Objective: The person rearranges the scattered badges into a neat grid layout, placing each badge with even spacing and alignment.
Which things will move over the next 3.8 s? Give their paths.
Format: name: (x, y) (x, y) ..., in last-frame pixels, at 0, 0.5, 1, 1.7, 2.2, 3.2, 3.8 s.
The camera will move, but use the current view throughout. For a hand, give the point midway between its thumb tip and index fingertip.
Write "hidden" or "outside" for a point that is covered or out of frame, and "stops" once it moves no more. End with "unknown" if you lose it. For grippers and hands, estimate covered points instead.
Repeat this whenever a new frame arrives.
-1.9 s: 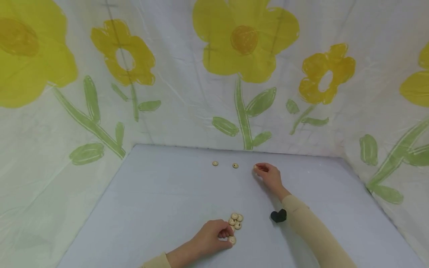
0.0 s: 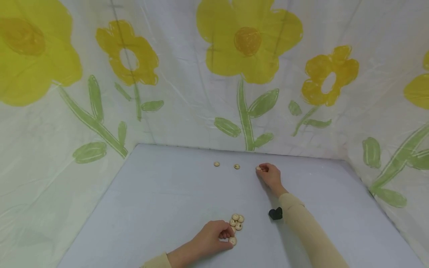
right hand: (256, 168) (258, 170) (258, 172) (253, 178) (249, 189) (243, 208) (240, 216)

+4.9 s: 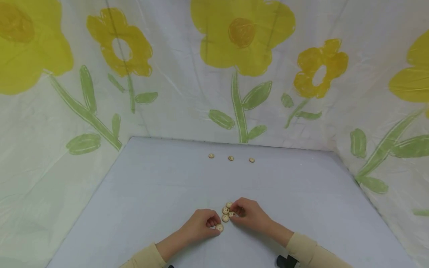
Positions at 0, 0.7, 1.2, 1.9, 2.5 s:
round wooden badge with dark mark: hidden (232, 215) (232, 214) (232, 209) (234, 203)

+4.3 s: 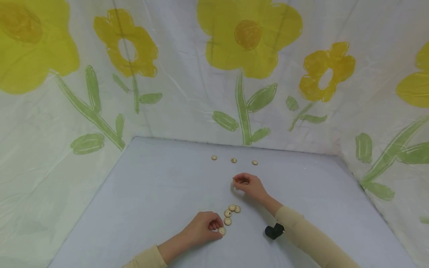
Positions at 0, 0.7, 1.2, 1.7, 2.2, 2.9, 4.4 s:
round wooden badge with dark mark: (235, 182) (232, 177) (229, 173) (224, 170) (218, 170) (214, 170) (212, 170)
right hand: (231, 182) (229, 177) (227, 173) (221, 170) (215, 170) (210, 170) (213, 170)

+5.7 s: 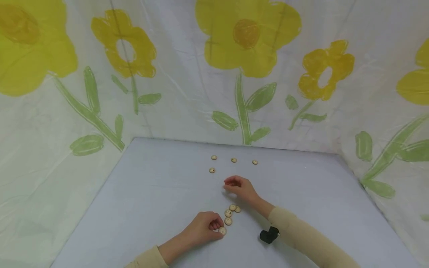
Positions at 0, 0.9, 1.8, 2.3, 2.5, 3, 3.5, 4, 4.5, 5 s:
round wooden badge: (238, 209) (238, 209) (239, 208) (238, 209) (238, 209) (241, 210) (241, 209) (240, 208) (237, 202) (236, 196)
right hand: (222, 184) (234, 200) (234, 210) (234, 210) (235, 211) (237, 211) (237, 210) (236, 209) (233, 203) (233, 197)

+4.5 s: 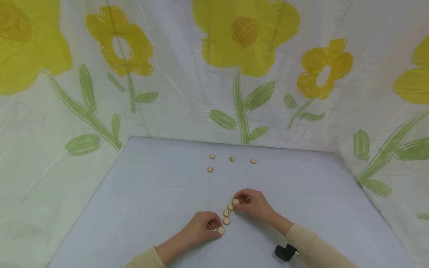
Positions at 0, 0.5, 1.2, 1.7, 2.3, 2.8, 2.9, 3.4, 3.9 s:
round wooden badge: (235, 202) (235, 196) (236, 188) (236, 183) (235, 178) (234, 174) (234, 173) stops
right hand: (232, 202) (232, 196) (233, 189) (233, 184) (232, 178) (231, 174) stops

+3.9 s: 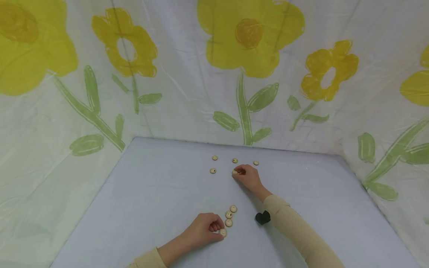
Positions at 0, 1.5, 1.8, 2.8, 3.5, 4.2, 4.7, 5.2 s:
right hand: (231, 173) (234, 175) (235, 177) (235, 190) (235, 201) (232, 207) stops

